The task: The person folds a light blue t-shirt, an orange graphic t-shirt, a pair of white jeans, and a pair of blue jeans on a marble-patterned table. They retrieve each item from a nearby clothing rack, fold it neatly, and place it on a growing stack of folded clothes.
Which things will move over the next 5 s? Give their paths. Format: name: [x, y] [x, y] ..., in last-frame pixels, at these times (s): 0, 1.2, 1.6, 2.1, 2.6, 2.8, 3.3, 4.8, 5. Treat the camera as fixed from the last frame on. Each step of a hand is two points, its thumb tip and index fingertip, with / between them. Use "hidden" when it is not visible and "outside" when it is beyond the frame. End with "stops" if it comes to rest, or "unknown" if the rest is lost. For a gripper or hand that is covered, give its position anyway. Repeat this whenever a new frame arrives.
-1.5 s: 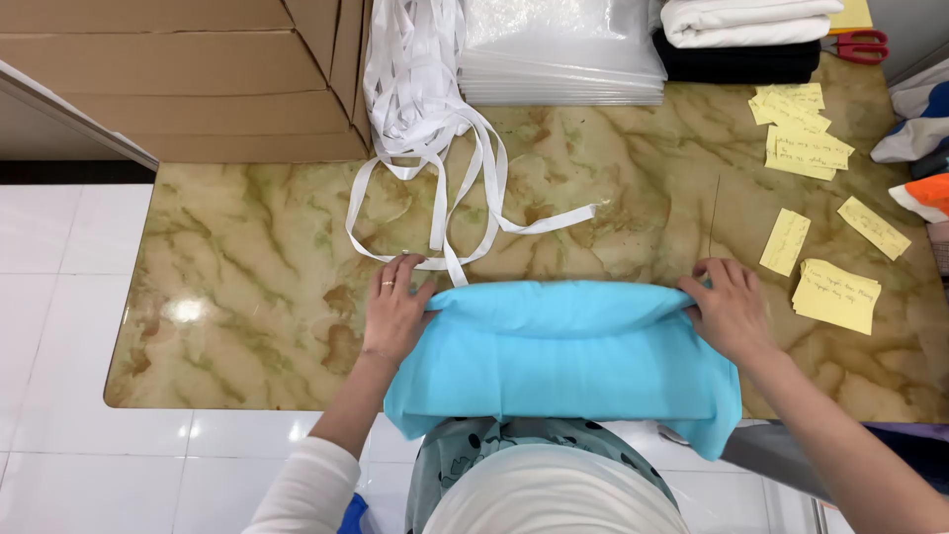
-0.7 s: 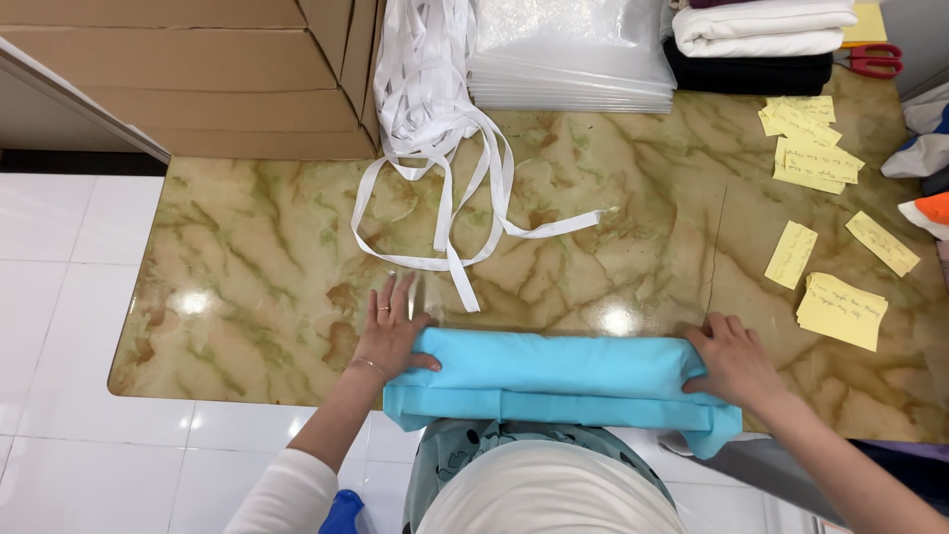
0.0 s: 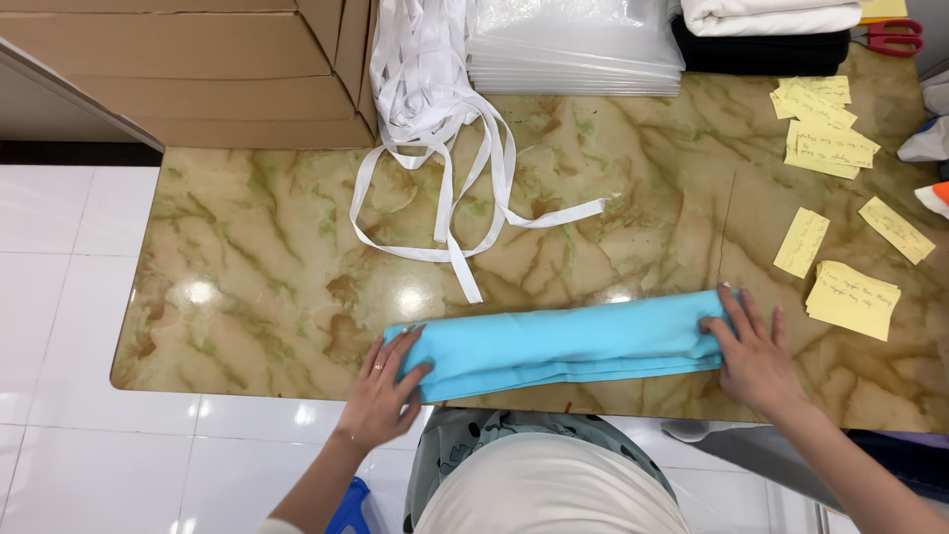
light blue t-shirt: [560, 344] [554, 316] [561, 313] [563, 313] [556, 319] [547, 320] [602, 321] [557, 317] [561, 319]
left hand: [414, 390]/[428, 371] [455, 344]/[437, 294] [482, 305]/[468, 273] [434, 335]/[397, 311] [431, 358]/[400, 364] [455, 339]/[396, 334] [652, 267]/[647, 289] [523, 334]/[487, 314] [517, 332]/[457, 323]
right hand: [740, 362]/[707, 335] [652, 343]/[653, 279] [630, 305]/[639, 275] [628, 310]/[635, 285] [537, 331]/[529, 313] [521, 319]/[500, 320] [548, 308]/[519, 315] [640, 283]/[643, 286] [636, 279]/[644, 275]

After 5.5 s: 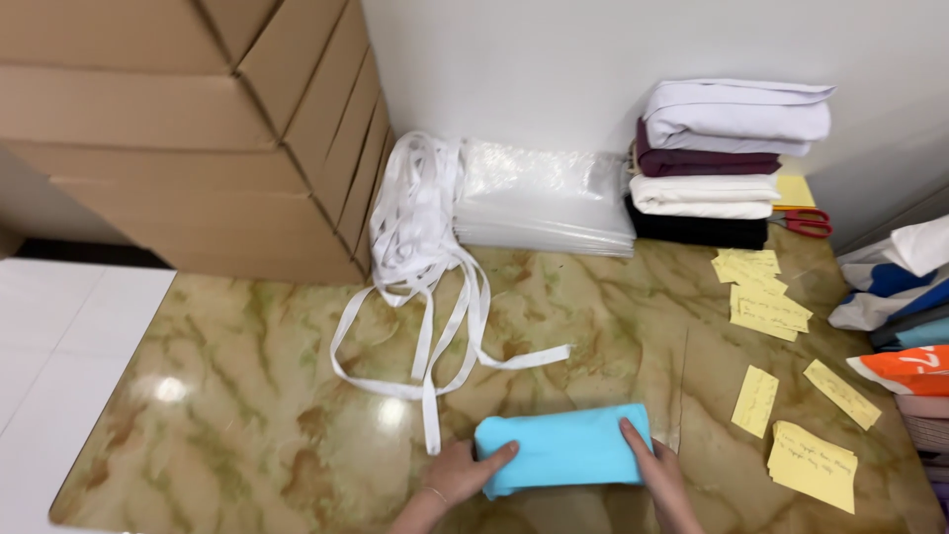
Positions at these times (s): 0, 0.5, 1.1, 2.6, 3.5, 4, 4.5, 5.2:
light blue t-shirt: [564, 448] [635, 372] [698, 262] [705, 259] stops
left hand: [517, 445]/[483, 462] [591, 363]/[553, 364] [663, 254]/[630, 246] [476, 445]/[480, 441] outside outside outside outside
right hand: [624, 422]/[625, 436] [701, 378]/[696, 377] [745, 266]/[770, 281] [709, 500]/[714, 475] outside outside unknown

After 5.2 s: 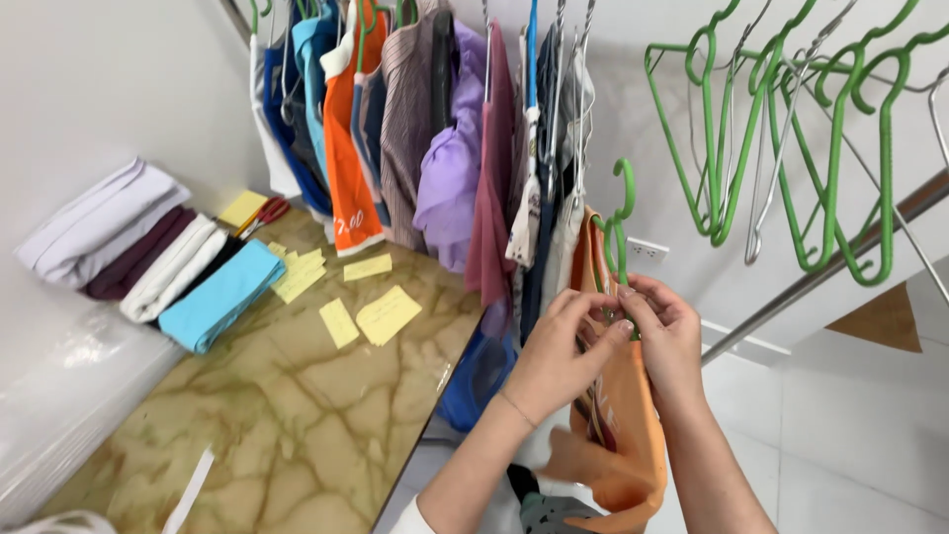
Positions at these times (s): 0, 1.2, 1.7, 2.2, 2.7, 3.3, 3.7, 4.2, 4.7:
orange graphic t-shirt: [623, 408] [594, 387] [557, 339] [528, 362] [500, 479] outside [491, 476] [501, 411] [469, 457]
green plastic hanger: [617, 274] [704, 307] [663, 95] [659, 107] hidden hidden hidden hidden hidden
left hand: [622, 326]/[615, 306] [610, 381]/[595, 388] [548, 276]/[532, 301] [514, 313]/[505, 339] [443, 527]/outside outside outside/[421, 528] [484, 521]/[450, 497] outside
right hand: [624, 290]/[622, 275] [678, 240]/[658, 242] [674, 65]/[677, 65] [627, 221]/[628, 221] [505, 453]/[501, 454] outside [454, 472]/[454, 494] [468, 380]/[464, 386] [493, 422]/[460, 393]

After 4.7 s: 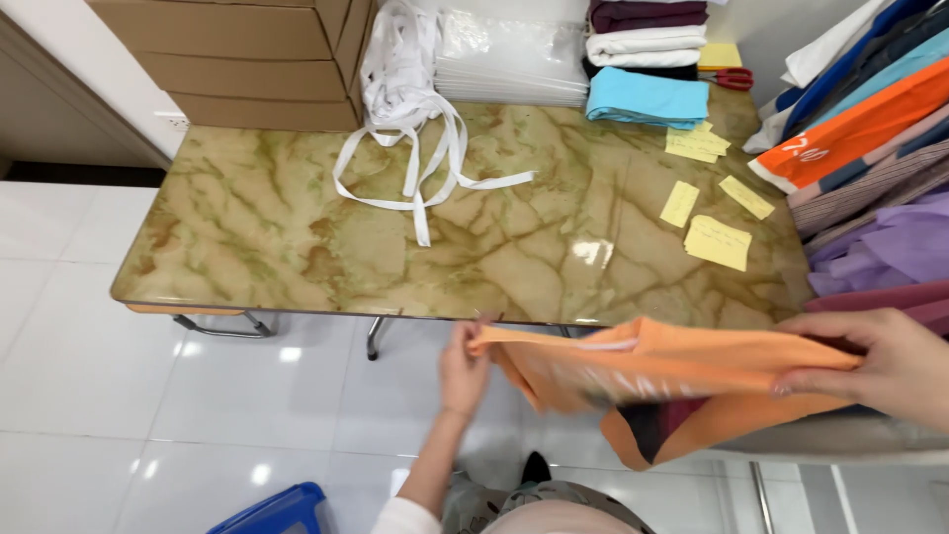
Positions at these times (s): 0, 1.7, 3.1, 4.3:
orange graphic t-shirt: [667, 378] [514, 198] [502, 254] [520, 247]
left hand: [485, 341]/[480, 340] [324, 21]/[324, 12] [368, 309]/[354, 322] [353, 198]/[341, 208]
right hand: [778, 389]/[774, 344] [735, 96]/[727, 82] [646, 311]/[650, 326] [548, 241]/[545, 239]

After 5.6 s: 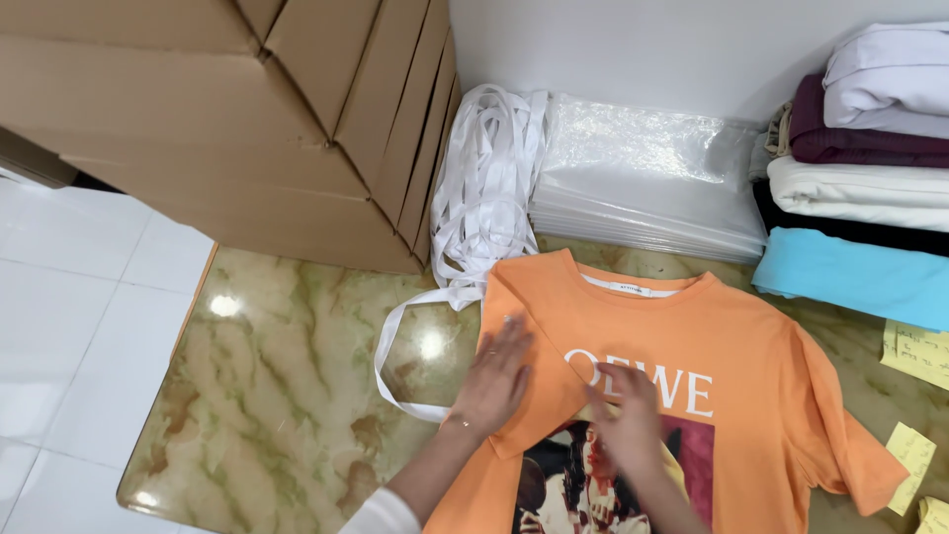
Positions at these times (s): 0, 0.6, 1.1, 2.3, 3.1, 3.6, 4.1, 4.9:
orange graphic t-shirt: [645, 423] [633, 426] [617, 440] [644, 458] [616, 439] [610, 435] [616, 430] [611, 472]
left hand: [530, 369]/[532, 335] [534, 305]/[530, 270] [553, 408]/[546, 362] [696, 383]/[715, 411] [651, 420]/[644, 430] [473, 327]/[468, 325] [498, 290]/[478, 287] [446, 360]/[467, 345]
right hand: [592, 390]/[597, 368] [656, 438]/[674, 403] [891, 472]/[892, 441] [847, 435]/[854, 439] [718, 391]/[739, 354] [773, 341]/[797, 327] [763, 317]/[768, 315] [813, 424]/[800, 412]

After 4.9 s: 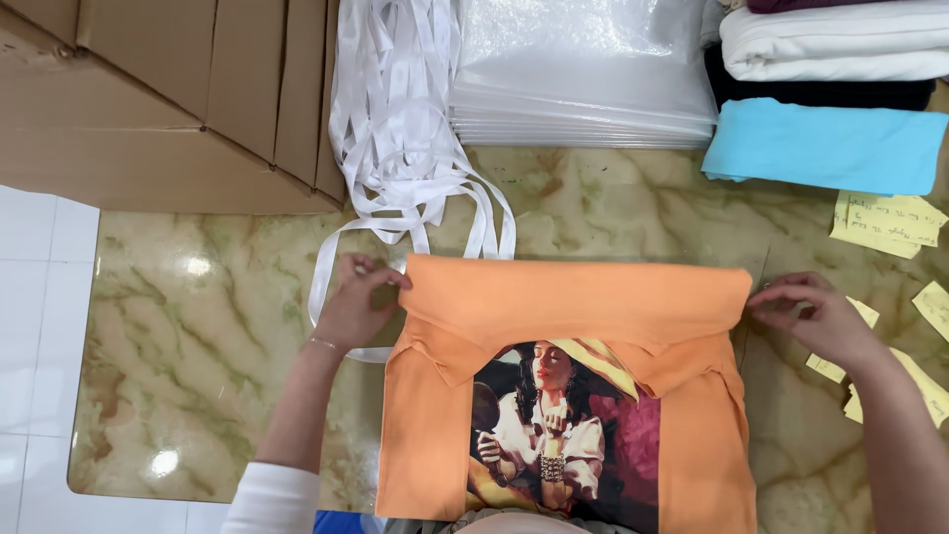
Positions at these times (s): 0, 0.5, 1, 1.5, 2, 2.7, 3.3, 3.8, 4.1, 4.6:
orange graphic t-shirt: [568, 386] [565, 382] [568, 381] [566, 404] [565, 407] [563, 427] [557, 448] [557, 446] [556, 462] [551, 452]
left hand: [384, 303]/[404, 283] [429, 252]/[413, 259] [432, 271]/[430, 243] [414, 332]/[419, 321] [429, 318]/[423, 294] [424, 368]/[420, 334] [412, 423]/[402, 411] [413, 410]/[400, 385] [407, 475]/[399, 448] [401, 438]/[391, 394]
right hand: [765, 308]/[753, 298] [716, 265]/[736, 267] [710, 285]/[711, 244] [732, 340]/[721, 324] [706, 322]/[708, 292] [712, 376]/[714, 339] [707, 441]/[706, 422] [703, 406]/[711, 380] [696, 475]/[706, 456] [695, 439]/[704, 402]

